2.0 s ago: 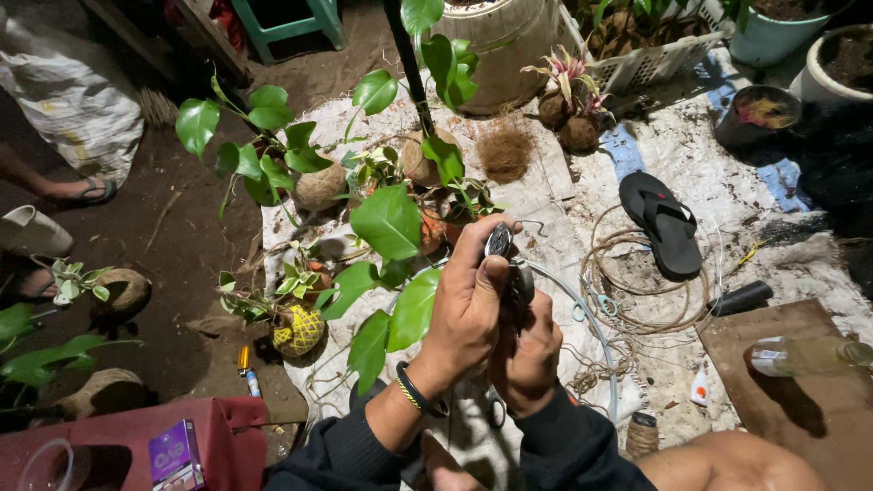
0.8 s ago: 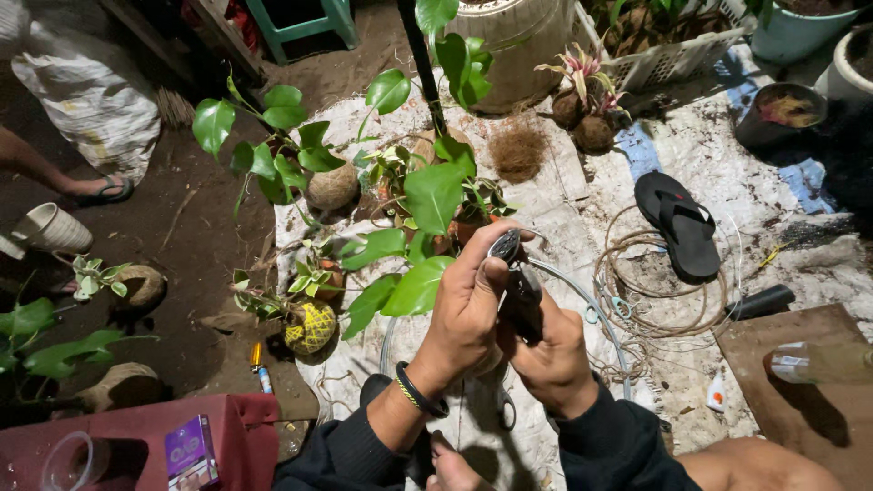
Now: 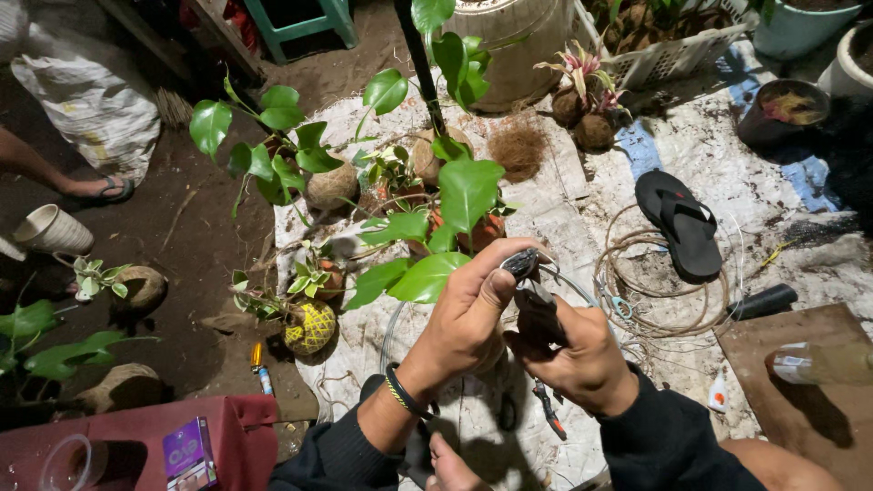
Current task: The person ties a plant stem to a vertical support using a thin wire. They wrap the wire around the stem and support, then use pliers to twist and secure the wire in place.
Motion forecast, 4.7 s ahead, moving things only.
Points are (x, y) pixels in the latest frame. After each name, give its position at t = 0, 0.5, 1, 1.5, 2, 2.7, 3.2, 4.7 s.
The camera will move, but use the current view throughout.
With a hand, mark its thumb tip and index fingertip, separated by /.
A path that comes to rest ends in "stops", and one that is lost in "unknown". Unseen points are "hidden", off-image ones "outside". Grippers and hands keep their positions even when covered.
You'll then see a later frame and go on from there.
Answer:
gray metal pliers: (537, 311) (542, 316) (529, 309) (544, 308) (584, 298) (545, 368) (542, 390) (559, 434)
leafy plant on a fiber ball with black support stake: (496, 276) (500, 281) (494, 278) (495, 272) (495, 269) (501, 283) (518, 321) (537, 361)
thin silver tie wire: (548, 263) (551, 271) (532, 266) (534, 258) (539, 251) (513, 292) (514, 351) (534, 401)
left hand: (509, 273)/(539, 254) (514, 282)/(545, 264) (500, 275)/(536, 258) (509, 266)/(538, 248) (507, 270)/(540, 241) (483, 276)/(510, 274) (500, 312)/(519, 315) (527, 364)/(539, 381)
right hand: (516, 342)/(523, 316) (525, 351)/(531, 332) (520, 331)/(513, 318) (531, 324)/(522, 315) (555, 319)/(544, 291) (554, 390)/(503, 367) (564, 421)/(502, 409) outside/(549, 489)

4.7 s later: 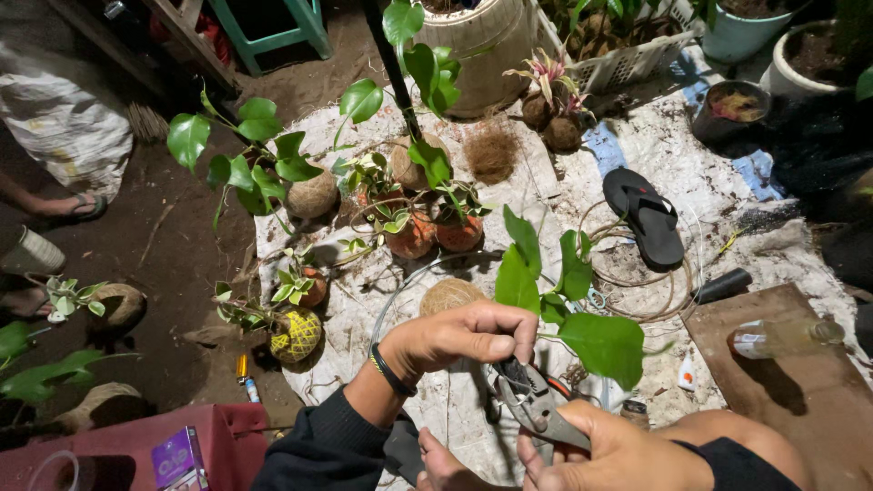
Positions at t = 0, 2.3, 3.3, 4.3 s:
gray metal pliers: (540, 415) hidden (516, 441) (515, 437)
leafy plant on a fiber ball with black support stake: (516, 344) (522, 363) (511, 355) (511, 356)
thin silver tie wire: (516, 383) (528, 417) (512, 406) (512, 408)
left hand: (506, 346)/(519, 364) (524, 376)/(518, 389) (500, 360)/(509, 375) (498, 368)/(508, 379)

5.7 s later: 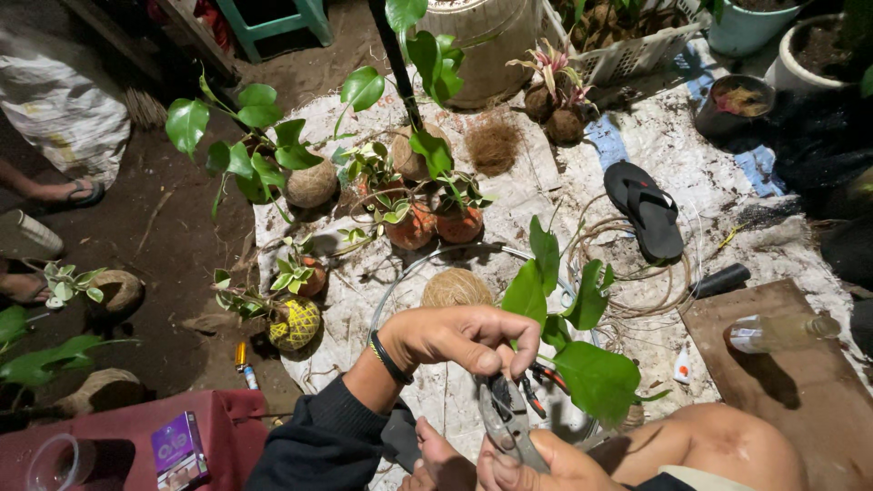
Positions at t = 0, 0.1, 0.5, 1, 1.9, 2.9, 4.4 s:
gray metal pliers: (510, 430) (507, 432) (510, 434) (496, 432) (498, 428) (542, 440) (576, 316)
leafy plant on a fiber ball with black support stake: (513, 355) (510, 355) (513, 355) (511, 356) (508, 357) (503, 354) (462, 261)
thin silver tie wire: (502, 405) (499, 407) (494, 420) (479, 423) (492, 413) (493, 390) (472, 266)
left hand: (489, 367)/(510, 373) (486, 364)/(510, 370) (482, 365)/(514, 368) (473, 368)/(508, 373) (481, 365)/(512, 371) (482, 346)/(513, 353) (457, 249)/(502, 244)
right hand: (502, 466)/(487, 464) (508, 463)/(483, 455) (515, 472)/(461, 468) (494, 448)/(457, 414) (500, 457)/(458, 459) (542, 456)/(514, 409) (538, 338)/(544, 322)

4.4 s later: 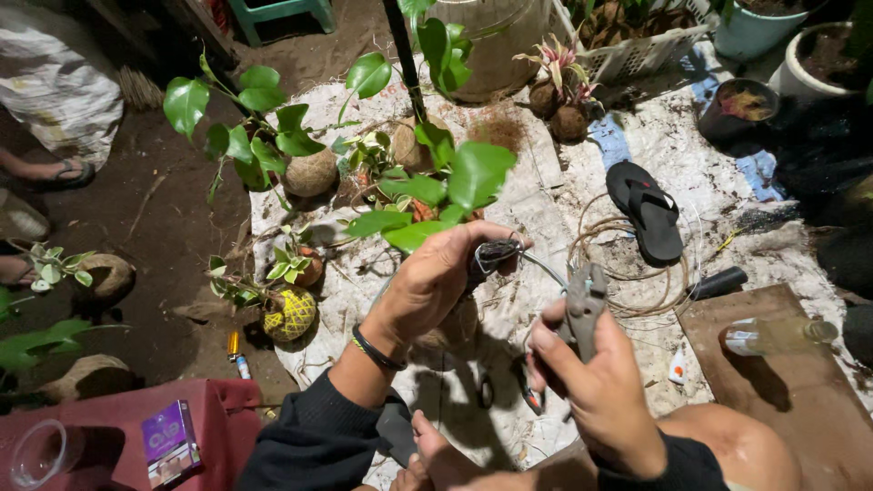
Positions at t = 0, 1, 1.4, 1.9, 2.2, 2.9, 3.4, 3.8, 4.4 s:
gray metal pliers: (582, 314) (525, 270) (514, 315) (522, 377) (532, 298) (479, 280) (482, 276) (487, 281) (531, 432)
leafy plant on a fiber ball with black support stake: (472, 255) (431, 276) (426, 273) (446, 291) (443, 287) (410, 299) (416, 293) (416, 293) (444, 326)
thin silver tie wire: (482, 261) (453, 268) (450, 262) (485, 285) (477, 280) (433, 315) (435, 311) (437, 303) (481, 354)
left hand: (468, 242)/(512, 239) (438, 291)/(451, 257) (424, 290)/(457, 249) (451, 299)/(488, 272) (449, 306)/(477, 267) (430, 332)/(442, 277) (433, 317)/(425, 272) (435, 321)/(429, 282) (458, 360)/(491, 312)
right hand: (544, 336)/(550, 320) (495, 286)/(489, 265) (502, 334)/(480, 293) (526, 398)/(491, 364) (480, 335)/(503, 284) (421, 328)/(455, 281) (425, 323)/(456, 281) (458, 309)/(458, 276) (549, 445)/(498, 412)

